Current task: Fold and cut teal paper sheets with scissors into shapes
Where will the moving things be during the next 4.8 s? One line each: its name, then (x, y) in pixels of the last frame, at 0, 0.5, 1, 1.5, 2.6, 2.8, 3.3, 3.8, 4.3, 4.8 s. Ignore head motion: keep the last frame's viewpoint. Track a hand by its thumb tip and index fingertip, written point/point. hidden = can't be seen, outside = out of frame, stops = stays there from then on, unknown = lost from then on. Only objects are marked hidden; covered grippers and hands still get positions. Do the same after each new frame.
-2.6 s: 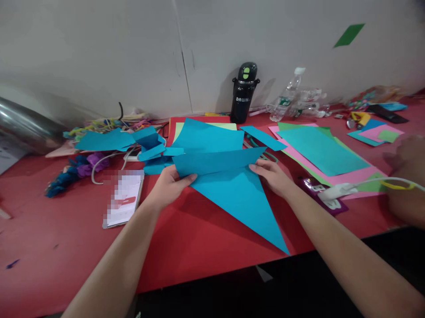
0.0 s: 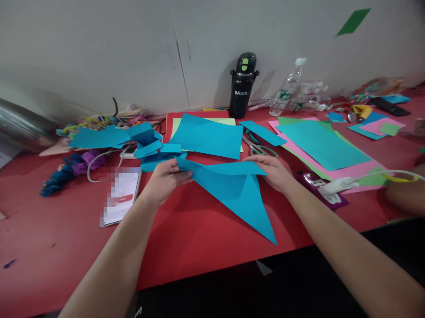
folded teal paper sheet: (229, 184) (225, 179) (231, 183) (227, 188) (225, 189) (227, 201) (211, 200) (210, 200) (208, 200) (209, 207)
left hand: (195, 170)/(193, 168) (193, 165)/(192, 163) (186, 168)/(192, 165) (192, 172)/(190, 163) (193, 180)/(195, 173) (203, 191)/(207, 187) (209, 181)/(211, 184) (209, 182)/(207, 184) (208, 181)/(205, 184) (213, 171)/(211, 179)
right hand: (250, 162)/(244, 161) (250, 163)/(246, 159) (254, 161)/(248, 158) (249, 164)/(244, 161) (245, 167)/(245, 163) (240, 173)/(240, 168) (233, 177)/(233, 180) (234, 181)/(234, 184) (235, 183)/(233, 182) (232, 184)/(233, 188)

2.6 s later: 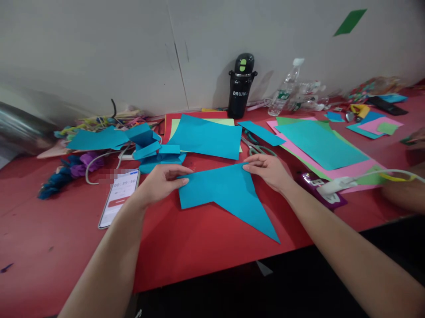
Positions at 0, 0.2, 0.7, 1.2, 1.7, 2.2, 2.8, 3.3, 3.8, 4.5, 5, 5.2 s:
folded teal paper sheet: (224, 190) (226, 202) (210, 201) (209, 201) (207, 201) (208, 208) (209, 194) (213, 181) (213, 175) (209, 164) (204, 159) (195, 157)
left hand: (192, 181)/(194, 174) (202, 192)/(206, 188) (208, 182)/(210, 185) (208, 183)/(206, 185) (206, 182)/(204, 185) (212, 172)/(210, 179) (204, 176)/(192, 189) (187, 174)/(182, 183) (176, 174)/(174, 179) (149, 148)/(170, 160) (203, 164)/(208, 164) (194, 162)/(198, 159)
right hand: (244, 168)/(244, 163) (239, 173)/(239, 169) (231, 178)/(232, 181) (233, 182)/(233, 185) (233, 184)/(232, 182) (231, 184)/(232, 189) (235, 176)/(236, 182) (239, 169)/(237, 172) (242, 167)/(238, 167) (242, 160)/(239, 163) (227, 179)/(228, 183) (247, 163)/(247, 164)

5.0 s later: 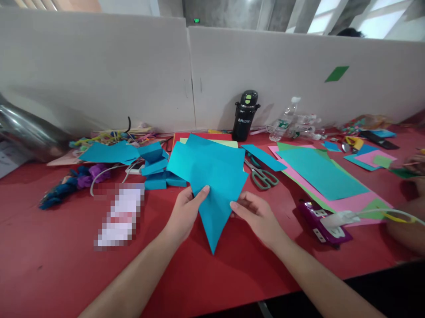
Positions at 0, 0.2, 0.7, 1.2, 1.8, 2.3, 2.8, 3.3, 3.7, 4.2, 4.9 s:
folded teal paper sheet: (211, 181) (203, 178) (192, 187) (187, 174) (179, 173) (182, 174) (183, 175) (184, 175) (188, 180) (192, 179) (192, 178)
green-handled scissors: (257, 173) (257, 173) (260, 181) (261, 187) (251, 205) (251, 207) (250, 206) (250, 206) (249, 203) stops
left hand: (210, 186)/(214, 185) (202, 184)/(205, 180) (196, 183)/(195, 177) (186, 176)/(187, 170) (179, 173)/(179, 171) (181, 174)/(181, 172) (182, 175)/(180, 174) (183, 175)/(184, 173) (186, 178)/(189, 172) (189, 186)/(191, 176) (188, 187)/(189, 176)
right hand: (233, 204)/(234, 207) (252, 187)/(252, 188) (265, 193)/(274, 196) (260, 200)/(262, 202) (263, 211)/(252, 228) (261, 214)/(253, 232) (261, 213)/(255, 233) (261, 214)/(256, 233) (261, 208)/(251, 229) (261, 207)/(253, 228) (256, 210)/(255, 234)

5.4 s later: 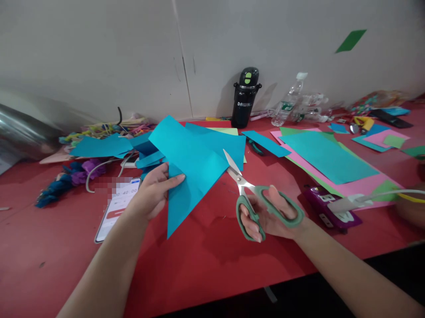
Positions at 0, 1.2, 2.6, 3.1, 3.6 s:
folded teal paper sheet: (189, 165) (203, 191) (237, 159) (254, 147) (223, 165)
green-handled scissors: (248, 190) (256, 188) (296, 163) (312, 156) (288, 158)
left hand: (186, 175)/(186, 164) (205, 184)/(203, 171) (215, 195)/(212, 180) (208, 189)/(204, 204) (203, 180)/(207, 182)
right hand: (271, 186)/(248, 217) (237, 200)/(244, 185) (266, 171)/(284, 176) (279, 162)/(299, 170) (258, 172)/(273, 171)

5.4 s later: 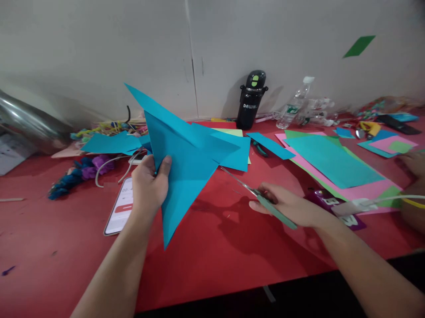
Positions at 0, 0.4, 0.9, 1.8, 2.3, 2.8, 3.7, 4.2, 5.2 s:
folded teal paper sheet: (182, 158) (191, 166) (195, 167) (196, 162) (190, 164) (189, 167) (194, 172) (193, 167) (193, 165)
left hand: (172, 158)/(171, 162) (181, 161)/(178, 172) (186, 164)/(180, 176) (197, 172)/(185, 154) (194, 171)/(183, 153) (192, 169)/(181, 156) (197, 171)/(187, 156) (196, 173)/(186, 156) (196, 175)/(187, 156)

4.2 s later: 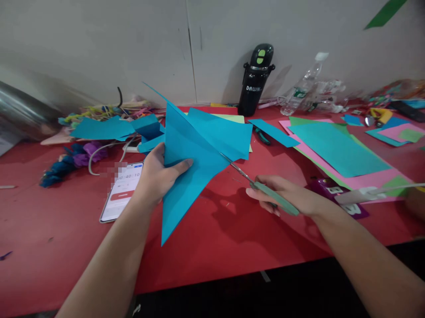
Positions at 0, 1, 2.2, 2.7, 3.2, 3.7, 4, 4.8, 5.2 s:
right hand: (250, 195)/(263, 197) (249, 197)/(261, 198) (250, 196)/(260, 196) (252, 194)/(262, 198) (252, 192)/(262, 198) (253, 194)/(266, 199) (253, 194)/(267, 199) (256, 194)/(271, 200) (258, 195)/(274, 202)

